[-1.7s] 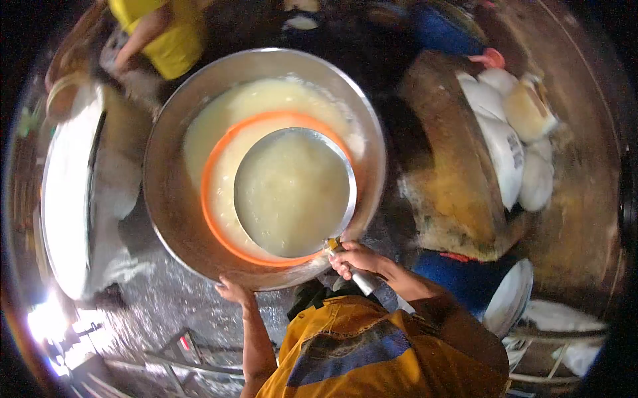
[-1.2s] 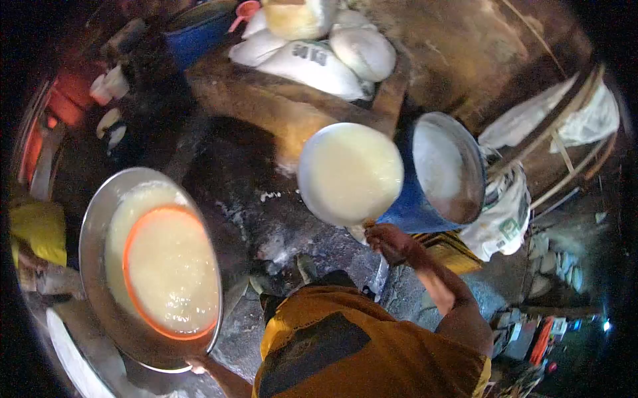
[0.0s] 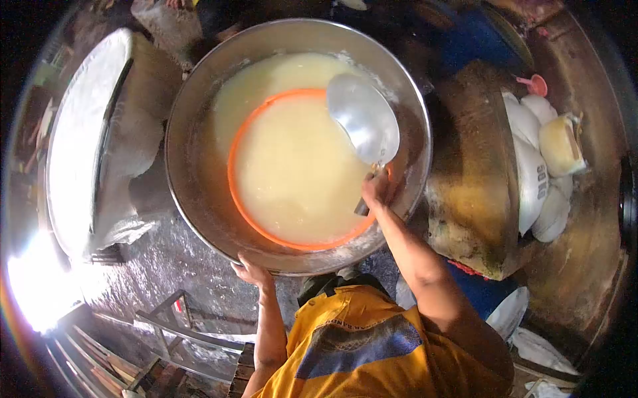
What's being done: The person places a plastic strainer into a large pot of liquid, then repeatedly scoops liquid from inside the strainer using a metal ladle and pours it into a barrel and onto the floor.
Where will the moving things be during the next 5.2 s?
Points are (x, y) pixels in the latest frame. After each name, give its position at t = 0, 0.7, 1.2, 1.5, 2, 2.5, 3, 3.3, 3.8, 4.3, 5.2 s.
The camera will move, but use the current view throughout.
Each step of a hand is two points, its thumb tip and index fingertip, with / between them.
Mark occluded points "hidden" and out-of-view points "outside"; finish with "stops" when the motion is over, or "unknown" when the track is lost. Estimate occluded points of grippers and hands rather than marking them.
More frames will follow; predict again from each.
large metal ladle: (364, 123) (314, 173) (489, 269) (508, 317) (548, 245) (358, 124) (295, 173) (356, 185) (506, 298) (548, 300) (314, 160)
left hand: (239, 254)/(236, 252) (237, 253)/(232, 253) (244, 241)/(228, 241) (262, 245)/(244, 240) (259, 249)/(241, 240) (237, 250)/(233, 248) (236, 250)/(234, 249) (234, 249)/(232, 252) (263, 243)/(245, 238) (269, 239)/(253, 231) (241, 247)/(238, 246)
right hand: (370, 175)/(377, 170) (341, 244)/(341, 247) (458, 315)/(457, 320) (485, 327)/(486, 327) (506, 284)/(502, 285) (363, 178)/(370, 173) (321, 230)/(323, 232) (374, 262)/(373, 264) (475, 329)/(471, 333) (516, 309)/(513, 312) (329, 207)/(332, 211)

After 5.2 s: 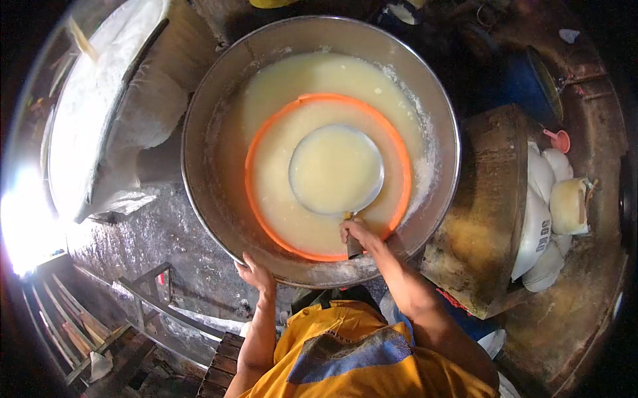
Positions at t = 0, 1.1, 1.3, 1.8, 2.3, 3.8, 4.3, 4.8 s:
large metal ladle: (336, 172) (483, 347) (489, 362) (524, 239) (358, 161) (493, 364) (507, 219) (352, 171)
left hand: (244, 254)/(241, 251) (267, 247)/(253, 236) (275, 249)/(261, 237) (255, 253)/(238, 247) (239, 254)/(234, 251) (266, 246)/(252, 241) (249, 244)/(237, 242) (239, 254)/(233, 254)
right hand: (342, 225)/(345, 230) (456, 360)/(450, 360) (471, 359)/(472, 359) (477, 291)/(475, 289) (354, 211)/(359, 211) (479, 358)/(478, 360) (464, 275)/(463, 275) (351, 217)/(355, 218)

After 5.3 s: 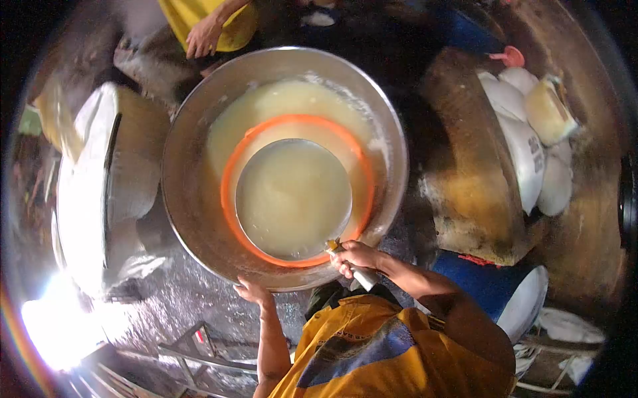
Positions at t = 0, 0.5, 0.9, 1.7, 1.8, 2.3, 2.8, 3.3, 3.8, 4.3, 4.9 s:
large metal ladle: (294, 200) (488, 255) (534, 310) (376, 131) (356, 130) (287, 191) (321, 198) (505, 279) (571, 306) (396, 140) (286, 196)
left hand: (238, 277)/(237, 278) (248, 269)/(235, 270) (258, 270)/(244, 271) (235, 278)/(237, 279) (235, 279)/(236, 277) (235, 277)/(234, 274) (237, 277)/(236, 277) (245, 271)/(233, 272) (256, 269)/(244, 269) (249, 278)/(238, 279) (237, 280)/(237, 278)
right hand: (335, 259)/(337, 261) (464, 308)/(465, 315) (516, 315)/(514, 317) (381, 200)/(383, 199) (365, 187)/(371, 183) (307, 235)/(312, 239) (350, 267)/(351, 270) (477, 320)/(475, 323) (543, 312)/(542, 312) (391, 213)/(392, 216) (306, 239)/(309, 242)

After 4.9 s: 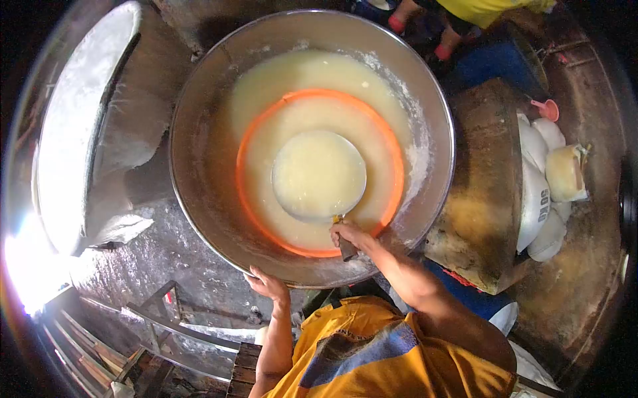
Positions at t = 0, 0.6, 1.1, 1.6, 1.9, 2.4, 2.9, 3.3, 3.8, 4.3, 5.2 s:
large metal ladle: (319, 178) (441, 231) (508, 326) (555, 283) (457, 147) (332, 169) (329, 188) (479, 263) (501, 338) (546, 236) (313, 176)
left hand: (251, 268)/(248, 263) (251, 256)/(240, 258) (269, 251)/(253, 252) (270, 257)/(253, 257) (249, 253)/(241, 253) (252, 264)/(250, 258) (251, 264)/(248, 259) (241, 243)/(226, 244) (272, 241)/(251, 240) (253, 249)/(232, 249) (248, 261)/(249, 256)
right hand: (331, 230)/(335, 234) (427, 302)/(426, 304) (484, 340)/(481, 342) (513, 311)/(510, 313) (433, 214)/(433, 213) (340, 219)/(341, 221) (352, 260)/(353, 260) (448, 315)/(447, 319) (486, 339)/(486, 337) (500, 289)/(498, 289) (329, 234)/(336, 238)

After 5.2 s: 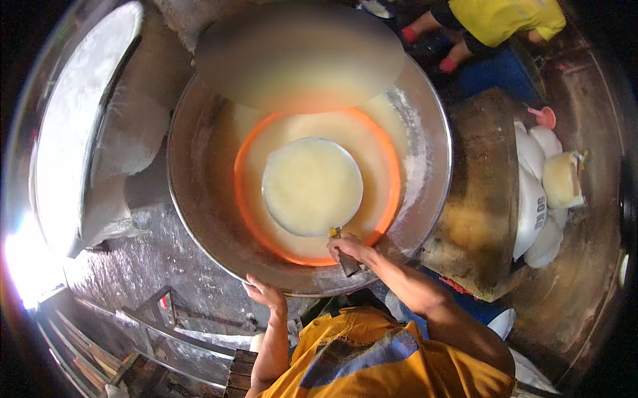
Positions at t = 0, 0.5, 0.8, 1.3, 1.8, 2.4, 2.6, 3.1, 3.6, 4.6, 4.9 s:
large metal ladle: (312, 188) (440, 241) (491, 300) (533, 340) (460, 163) (312, 180) (306, 189) (464, 254) (507, 332) (369, 146) (311, 183)
left hand: (249, 276)/(249, 270) (248, 269)/(244, 271) (248, 258)/(239, 261) (266, 257)/(256, 260) (246, 270)/(240, 274) (245, 276)/(245, 272) (244, 277)/(247, 273) (244, 263)/(231, 266) (262, 259)/(248, 263) (245, 277)/(247, 273) (246, 276)/(247, 273)
right hand: (330, 246)/(337, 251) (426, 314)/(426, 314) (458, 340)/(457, 344) (514, 338)/(514, 337) (435, 235)/(434, 235) (323, 234)/(328, 238) (323, 248)/(330, 252) (439, 317)/(439, 319) (488, 338)/(485, 338) (369, 199)/(375, 195) (322, 233)/(328, 237)

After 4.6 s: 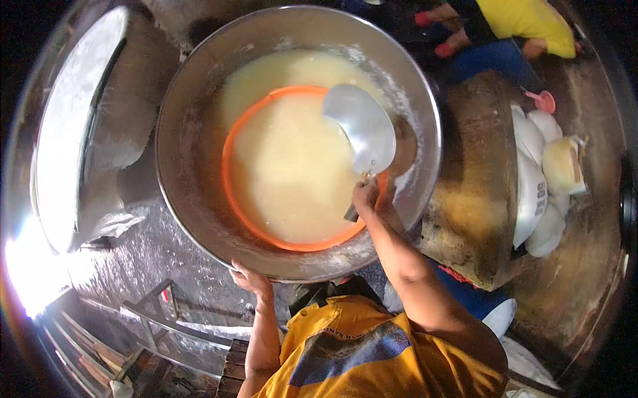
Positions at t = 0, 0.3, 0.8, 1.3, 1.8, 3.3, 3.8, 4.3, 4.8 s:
large metal ladle: (361, 129) (301, 167) (350, 196) (498, 300) (539, 328) (369, 193) (499, 310) (536, 335) (445, 130)
left hand: (234, 263)/(237, 260) (234, 262)/(237, 260) (235, 262)/(237, 259) (255, 247)/(229, 245) (265, 248)/(238, 246) (241, 260)/(240, 257) (265, 255)/(245, 254) (278, 251)/(258, 252) (241, 258)/(240, 257)
right hand: (362, 184)/(368, 180) (313, 218)/(318, 223) (368, 278)/(370, 279) (464, 334)/(463, 338) (512, 328)/(510, 331) (382, 274)/(382, 273) (470, 342)/(464, 344) (514, 333)/(513, 333) (422, 199)/(423, 199)

